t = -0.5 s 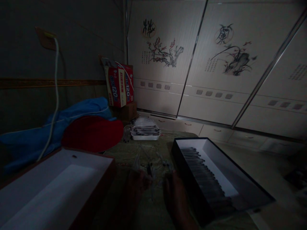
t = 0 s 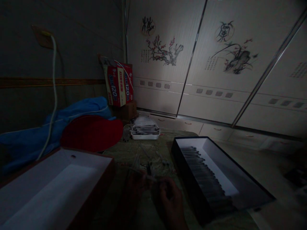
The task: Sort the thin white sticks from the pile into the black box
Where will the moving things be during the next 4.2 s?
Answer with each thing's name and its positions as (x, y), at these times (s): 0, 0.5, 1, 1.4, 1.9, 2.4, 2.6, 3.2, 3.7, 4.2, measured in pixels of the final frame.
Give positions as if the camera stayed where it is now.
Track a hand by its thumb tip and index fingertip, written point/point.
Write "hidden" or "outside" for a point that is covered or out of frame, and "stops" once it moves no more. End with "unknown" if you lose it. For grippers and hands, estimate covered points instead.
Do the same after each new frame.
right hand: (161, 187)/(158, 184) (160, 184)/(158, 184) (160, 184)/(158, 182) (160, 183)/(157, 187) (159, 191)/(157, 190) (159, 188)/(157, 189) (159, 188)/(156, 194) (157, 191)/(156, 191) (158, 191)/(156, 192) (159, 188)/(155, 181)

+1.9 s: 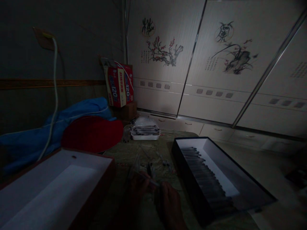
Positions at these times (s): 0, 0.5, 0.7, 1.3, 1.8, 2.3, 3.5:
thin whitish pen-like stick: (148, 178) (146, 177) (146, 178) (147, 177) (146, 177) (148, 179) (154, 177)
right hand: (159, 191)/(157, 191) (160, 189)/(157, 189) (159, 188)/(156, 194) (157, 192)/(156, 191) (158, 192)/(156, 193) (159, 189)/(155, 182) (160, 189)/(157, 188)

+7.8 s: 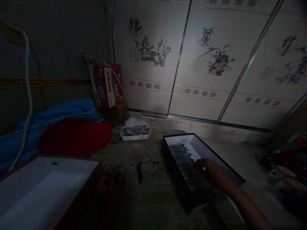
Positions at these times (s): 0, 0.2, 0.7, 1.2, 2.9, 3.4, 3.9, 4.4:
thin translucent pen-like stick: (140, 174) (140, 174) hidden hidden (139, 176) (138, 179) (130, 175) (131, 178)
left hand: (114, 167)/(117, 170) (114, 168)/(119, 171) (111, 171)/(114, 168) (114, 171)/(116, 168) (129, 179)/(127, 173) unknown

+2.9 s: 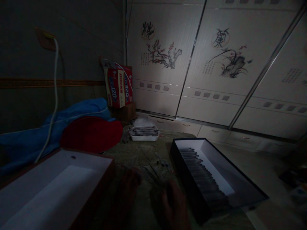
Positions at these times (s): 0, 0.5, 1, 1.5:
thin translucent pen-like stick: (151, 177) (150, 179) (141, 174) (142, 178)
right hand: (164, 190)/(162, 186) (161, 192)/(158, 196) unknown

